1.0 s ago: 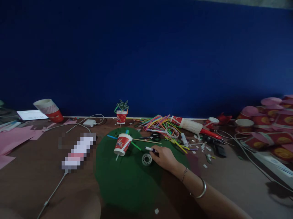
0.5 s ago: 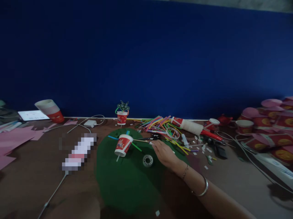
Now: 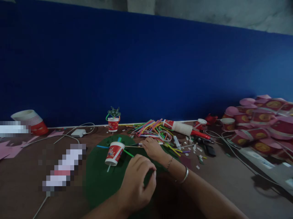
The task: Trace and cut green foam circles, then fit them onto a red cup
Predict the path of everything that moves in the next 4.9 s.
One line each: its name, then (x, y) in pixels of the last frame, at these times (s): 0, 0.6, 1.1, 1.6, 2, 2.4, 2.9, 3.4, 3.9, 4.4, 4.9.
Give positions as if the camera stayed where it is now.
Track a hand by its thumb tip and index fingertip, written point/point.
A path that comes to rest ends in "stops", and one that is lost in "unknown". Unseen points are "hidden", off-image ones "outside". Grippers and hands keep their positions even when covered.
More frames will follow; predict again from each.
small tape roll with spoked core: (141, 168) (141, 168) (141, 168) (141, 168) (141, 168) (141, 168) (141, 168) (141, 168) (141, 168) (141, 169) (141, 177)
white marker with lavender end: hidden hidden hidden hidden hidden hidden hidden (152, 144) (149, 165) (149, 171) (149, 163)
white and black marker with purple band: (144, 147) (143, 145) (143, 145) (143, 145) (137, 140) (137, 137) (140, 137) (142, 138) stops
thin wooden skewer: (136, 147) (136, 147) (136, 147) (136, 147) (134, 143) (130, 136) (134, 140) stops
left hand: (151, 173)/(153, 165) (143, 172)/(149, 167) (144, 173)/(149, 165) (144, 173)/(149, 166) (145, 173)/(149, 166) (144, 173)/(149, 167) (144, 173)/(149, 163) (144, 181)/(148, 171) (144, 196)/(150, 184) (140, 185)/(141, 187) (139, 187)/(142, 174)
right hand: (143, 145)/(141, 144) (165, 134)/(163, 135) (144, 137)/(143, 138) (144, 133)/(143, 131) (140, 144)/(141, 142) (141, 140)/(141, 138) (138, 145)/(140, 137) (153, 142)/(151, 139) (142, 165)/(145, 158) (143, 177)/(142, 165) (143, 165)/(147, 158)

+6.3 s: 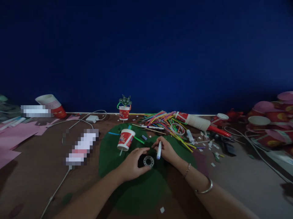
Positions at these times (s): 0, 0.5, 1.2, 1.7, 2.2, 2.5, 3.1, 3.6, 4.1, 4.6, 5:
small tape roll with spoked core: (149, 162) (149, 162) (148, 155) (148, 158) (148, 158) (148, 158) (148, 158) (148, 158) (146, 148) stops
white marker with lavender end: (159, 150) (160, 149) (158, 143) (159, 145) (160, 145) (160, 145) (159, 145) (160, 145) (164, 149) (164, 150) (167, 146)
left hand: (148, 168)/(149, 149) (148, 169)/(151, 155) (148, 161)/(151, 150) (147, 164)/(152, 152) (147, 160)/(152, 146) (145, 153)/(150, 149) (147, 162)/(150, 153) (147, 166)/(152, 152) (147, 154)/(147, 143) stops
right hand: (156, 149)/(157, 145) (156, 148)/(158, 144) (159, 144)/(159, 140) (159, 144)/(159, 141) (158, 144)/(159, 141) (158, 144)/(159, 141) (158, 144)/(159, 141) (157, 143)/(160, 141) (154, 148)/(159, 143) (153, 149)/(158, 144) (155, 142)/(161, 141)

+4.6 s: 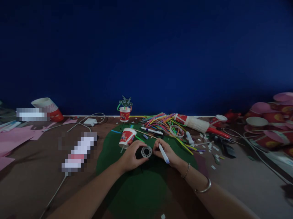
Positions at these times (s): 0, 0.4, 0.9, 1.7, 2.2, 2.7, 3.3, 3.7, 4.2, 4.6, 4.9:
small tape roll with spoked core: (146, 151) (146, 151) (148, 162) stops
white marker with lavender end: (164, 153) (166, 149) (164, 148) (169, 142) (168, 146) (168, 148) (165, 162) (164, 172) (164, 174) (166, 166) (166, 161)
left hand: (148, 159)/(147, 147) (146, 159)/(147, 147) (148, 171)/(151, 159) (142, 151)/(148, 147) (147, 169)/(151, 156) stops
right hand: (152, 153)/(158, 148) (155, 146)/(161, 144) (156, 147)/(161, 143) (158, 141)/(162, 141) (158, 141)/(161, 141) (156, 147)/(159, 149) (157, 163)/(160, 163) (156, 172)/(158, 172) (156, 173)/(157, 173) (158, 168)/(160, 167) (158, 164)/(161, 164)

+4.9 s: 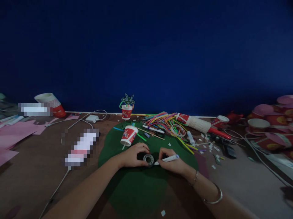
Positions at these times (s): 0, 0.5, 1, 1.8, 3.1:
white marker with lavender end: (167, 159) (167, 155) (164, 152) (167, 155) (160, 160)
right hand: (159, 161)/(161, 162) (159, 156)/(162, 157) (156, 153)/(159, 153) (159, 156)/(162, 157) (155, 163)/(151, 155)

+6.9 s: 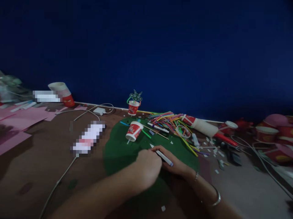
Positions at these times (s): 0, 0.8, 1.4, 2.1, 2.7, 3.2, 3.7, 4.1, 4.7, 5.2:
white marker with lavender end: (162, 156) (162, 154) (162, 155) (162, 155) (162, 154) (169, 179) (155, 178) (154, 181) (163, 176) (168, 161)
right hand: (158, 162)/(152, 151) (160, 163)/(153, 150) (160, 162)/(153, 150) (160, 162)/(153, 150) (160, 162)/(153, 150) (159, 169)/(155, 168) (150, 172)/(151, 175) (150, 171)/(151, 175) (156, 170)/(156, 173) (162, 162)/(163, 164)

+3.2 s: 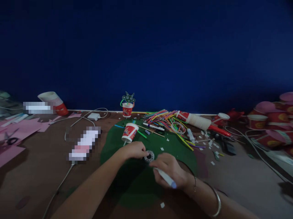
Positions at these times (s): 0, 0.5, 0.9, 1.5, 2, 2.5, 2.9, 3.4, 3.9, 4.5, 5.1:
white marker with lavender end: (165, 177) (152, 177) (152, 181) (160, 174) (164, 159) (161, 151) (158, 154) (158, 155) (159, 153) (151, 142) (134, 146)
left hand: (148, 154)/(142, 160) (148, 154)/(142, 160) (148, 155)/(142, 160) (148, 155)/(141, 160) (147, 155)/(142, 160) (148, 155)/(143, 158) (146, 154)/(142, 155) (150, 171)/(152, 157) (152, 173)/(155, 159) (152, 174)/(155, 160) (153, 177)/(156, 164)
right hand: (155, 168)/(151, 168) (147, 172)/(148, 175) (148, 171)/(148, 175) (153, 170)/(153, 172) (158, 160)/(159, 163) (156, 155)/(154, 146) (153, 162)/(149, 149) (154, 160)/(149, 151) (158, 157)/(150, 150) (146, 143)/(146, 147) (132, 153)/(139, 157)

